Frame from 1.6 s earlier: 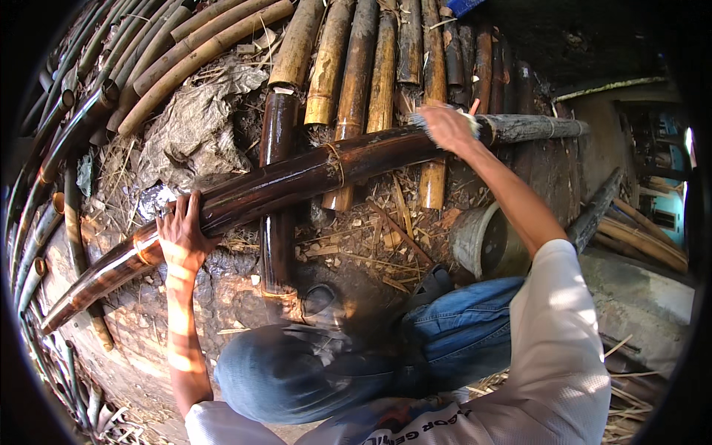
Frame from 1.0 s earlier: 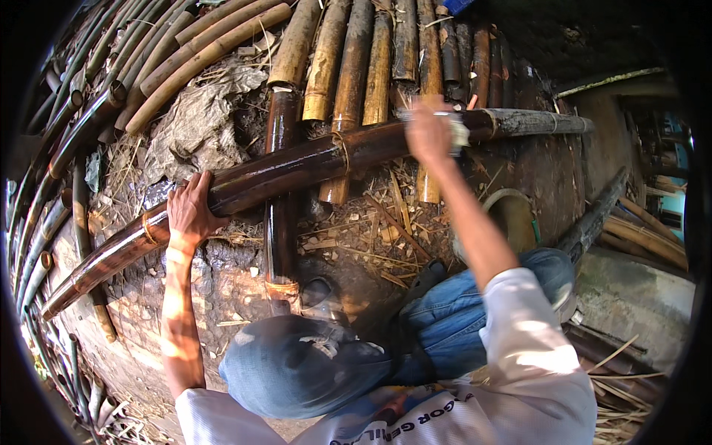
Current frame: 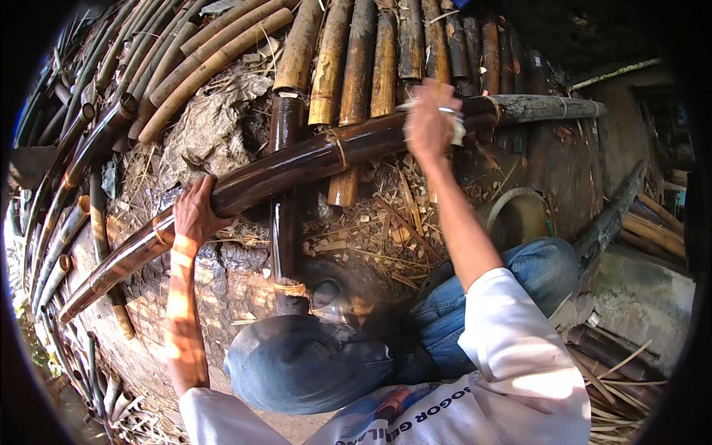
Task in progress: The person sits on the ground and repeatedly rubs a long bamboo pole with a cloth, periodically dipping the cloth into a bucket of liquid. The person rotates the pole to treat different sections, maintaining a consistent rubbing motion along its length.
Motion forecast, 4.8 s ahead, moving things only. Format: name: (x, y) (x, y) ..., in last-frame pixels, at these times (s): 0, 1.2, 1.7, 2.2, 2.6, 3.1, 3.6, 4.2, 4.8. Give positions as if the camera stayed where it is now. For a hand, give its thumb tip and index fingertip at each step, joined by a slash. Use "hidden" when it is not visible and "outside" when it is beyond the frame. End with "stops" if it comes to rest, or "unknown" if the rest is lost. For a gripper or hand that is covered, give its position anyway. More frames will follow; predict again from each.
long dark bamboo pole: (336, 151) (347, 153) (353, 156) (347, 161) (345, 164) (336, 157) (340, 161) (349, 156) (331, 164)
crumpled scrubbing cloth: (452, 126) (443, 127) (460, 128) (492, 128) (453, 124) (539, 171) (499, 218) (393, 130) (472, 125)
left hand: (228, 218)/(213, 180) (232, 214)/(217, 183) (240, 222)/(224, 182) (231, 230)/(217, 188) (226, 225)/(217, 192) (227, 223)/(215, 187) (296, 168)/(289, 158) (330, 130)/(324, 127) (268, 222)/(255, 168)
right hand: (414, 99)/(417, 85) (391, 120)/(392, 127) (399, 117)/(400, 124) (435, 113)/(433, 117) (401, 115)/(411, 131) (537, 140)/(523, 152) (493, 222)/(496, 220) (370, 143)/(374, 121) (439, 124)/(438, 123)

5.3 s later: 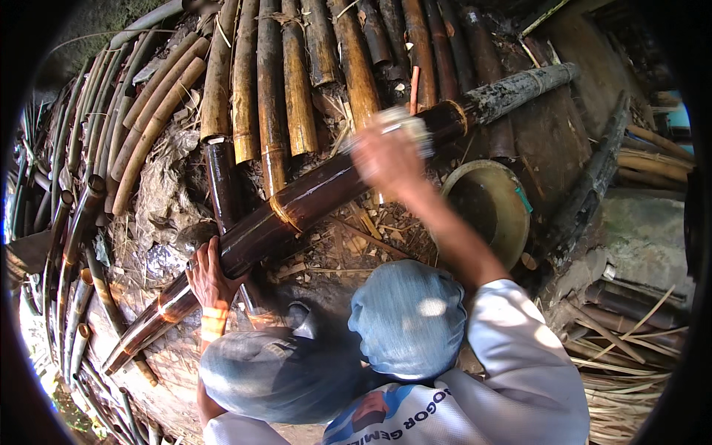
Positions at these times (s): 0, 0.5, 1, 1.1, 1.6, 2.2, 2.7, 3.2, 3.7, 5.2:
long dark bamboo pole: (283, 212) (287, 224) (284, 215) (289, 216) (283, 201) (278, 185) (266, 148) (237, 154) (278, 168) (239, 191)
crumpled scrubbing cloth: (405, 130) (432, 130) (330, 169) (432, 125) (445, 107) (449, 97) (337, 99) (293, 118) (434, 72) (271, 157)
left hand: (244, 273)/(212, 234) (247, 278)/(215, 247) (249, 275)/(217, 241) (249, 275)/(217, 240) (241, 261)/(216, 218) (258, 234)/(220, 202) (254, 194)/(223, 149) (247, 179)/(226, 141) (253, 222)/(224, 179) (183, 261)/(162, 226)
right hand: (366, 144)/(365, 134) (392, 141)/(394, 135) (308, 200)/(310, 192) (395, 139)/(397, 135) (416, 108)/(417, 98) (413, 92)/(415, 83) (313, 115)/(311, 96) (263, 140)/(264, 122) (422, 78)/(419, 64) (253, 182)/(249, 166)

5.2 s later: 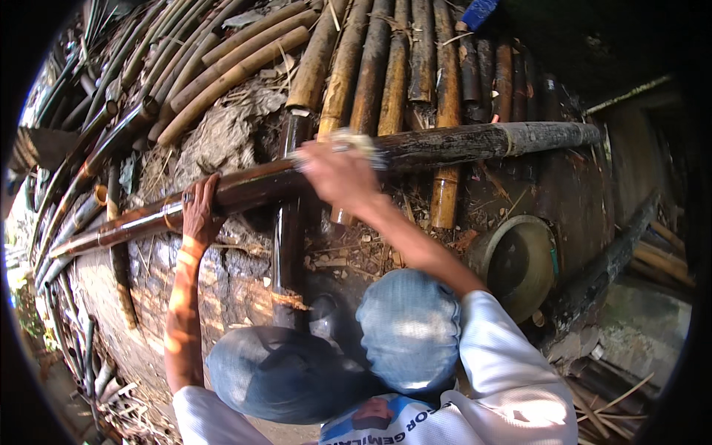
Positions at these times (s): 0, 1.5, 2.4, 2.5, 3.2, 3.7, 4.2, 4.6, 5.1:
long dark bamboo pole: (311, 169) (325, 169) (326, 165) (326, 165) (334, 178) (336, 181) (324, 196) (335, 173) (340, 177)
crumpled scrubbing cloth: (356, 149) (538, 174) (522, 263) (531, 259) (436, 150) (407, 154) (373, 176) (422, 144) (455, 142)
left hand: (221, 216)/(215, 173) (216, 214)/(211, 178) (278, 205)/(268, 154) (279, 205)/(269, 154) (286, 215)/(267, 175) (276, 231)/(258, 178) (268, 235)/(245, 195) (273, 221)/(247, 182) (240, 244)/(218, 210)
right hand: (331, 165)/(330, 149) (558, 157)/(539, 154) (549, 253)/(536, 244) (557, 246)/(543, 235) (400, 145)/(402, 134) (367, 163)/(370, 148) (340, 194)/(337, 170) (381, 141)/(386, 140) (410, 138)/(411, 132)

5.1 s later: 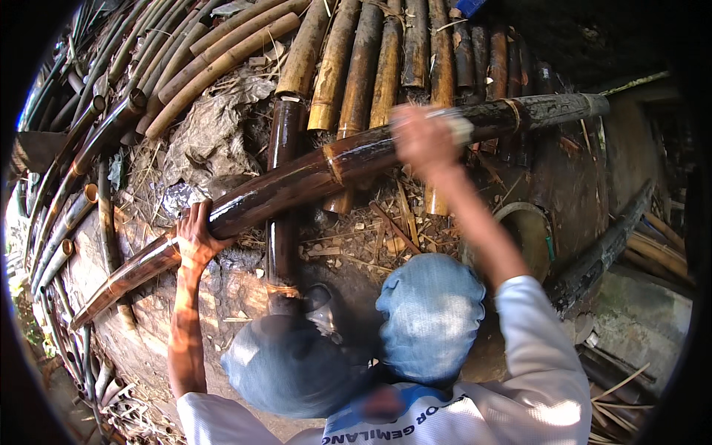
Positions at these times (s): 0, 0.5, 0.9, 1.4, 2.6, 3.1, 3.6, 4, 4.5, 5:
long dark bamboo pole: (333, 165) (334, 160) (328, 160) (329, 165) (332, 176) (340, 172) (339, 163) (337, 159) (346, 173) (351, 176)
crumpled scrubbing cloth: (451, 128) (457, 118) (516, 115) (516, 122) (391, 161) (404, 156) (403, 152) (496, 124) (497, 128) (498, 134)
left hand: (231, 236)/(208, 202) (230, 233)/(208, 198) (216, 238)/(202, 197) (216, 237)/(200, 202) (217, 235)/(203, 197) (218, 236)/(208, 190) (214, 234)/(206, 186) (213, 230)/(202, 188) (219, 237)/(204, 206) (215, 244)/(205, 212)
right hand: (404, 124)/(405, 118) (412, 115)/(414, 110) (470, 93)/(469, 91) (472, 103)/(469, 95) (359, 167)/(354, 144) (373, 153)/(369, 135) (373, 152)/(372, 128) (450, 108)/(450, 99) (453, 119)/(455, 117) (460, 122)/(457, 119)

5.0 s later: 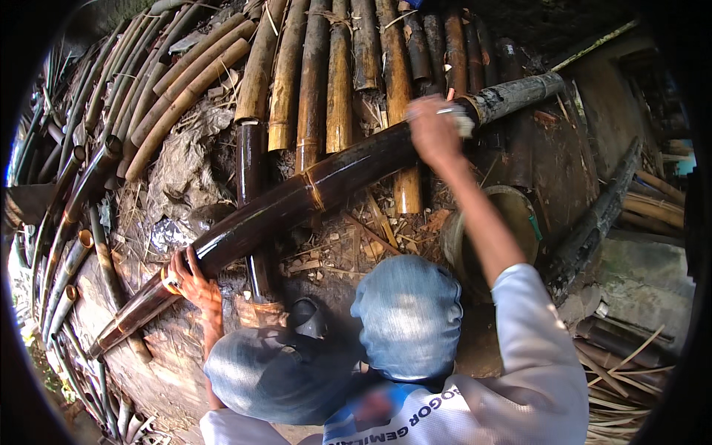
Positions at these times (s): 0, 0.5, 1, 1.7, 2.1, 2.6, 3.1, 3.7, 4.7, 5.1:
long dark bamboo pole: (313, 190) (319, 196) (324, 194) (315, 198) (312, 189) (313, 184) (293, 198) (288, 177) (283, 168) (278, 165)
crumpled scrubbing cloth: (458, 120) (454, 124) (458, 125) (372, 166) (482, 108) (474, 223) (334, 170) (360, 145) (440, 97) (410, 103)
left hand: (202, 273)/(186, 244) (219, 278)/(192, 257) (218, 280)/(195, 248) (214, 280)/(191, 250) (213, 277)/(190, 245) (215, 275)/(191, 240) (211, 269)/(190, 242) (201, 265)/(178, 222) (195, 260)/(173, 218) (190, 258)/(173, 217)
right hand: (415, 116)/(414, 113) (407, 124)/(410, 128) (410, 124)/(412, 128) (334, 176)/(331, 161) (502, 100)/(491, 97) (469, 224)/(470, 231) (291, 186)/(289, 168) (320, 160)/(317, 140) (408, 92)/(406, 84) (401, 98)/(404, 83)

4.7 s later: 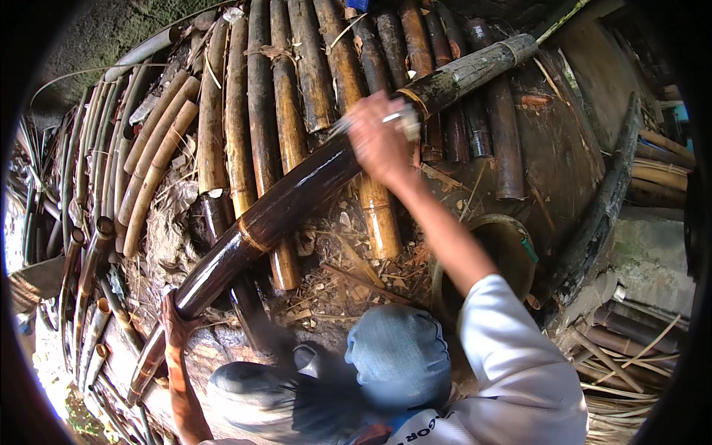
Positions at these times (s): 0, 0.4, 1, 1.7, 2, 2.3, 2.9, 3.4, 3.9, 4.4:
long dark bamboo pole: (253, 236) (247, 234) (240, 220) (239, 207) (263, 208) (288, 200) (313, 244) (205, 278) (167, 269) (173, 259)
crumpled scrubbing cloth: (402, 120) (368, 136) (412, 77) (414, 64) (435, 70) (439, 71) (483, 119) (398, 151) (310, 152) (167, 257)
left hand: (201, 321)/(173, 289) (196, 320)/(173, 288) (187, 319)/(170, 275) (185, 313)/(177, 272) (201, 307)/(178, 275) (214, 305)/(186, 273) (232, 341)/(205, 303) (152, 333)/(131, 308) (161, 297)/(132, 271) (165, 291)/(136, 274)
right hand: (363, 124)/(361, 114) (356, 133)/(357, 114) (387, 84)/(388, 68) (374, 68)/(375, 53) (396, 72)/(401, 64) (430, 74)/(434, 63) (470, 122)/(472, 110) (390, 159)/(391, 144) (274, 169)/(273, 154) (149, 283)/(144, 268)

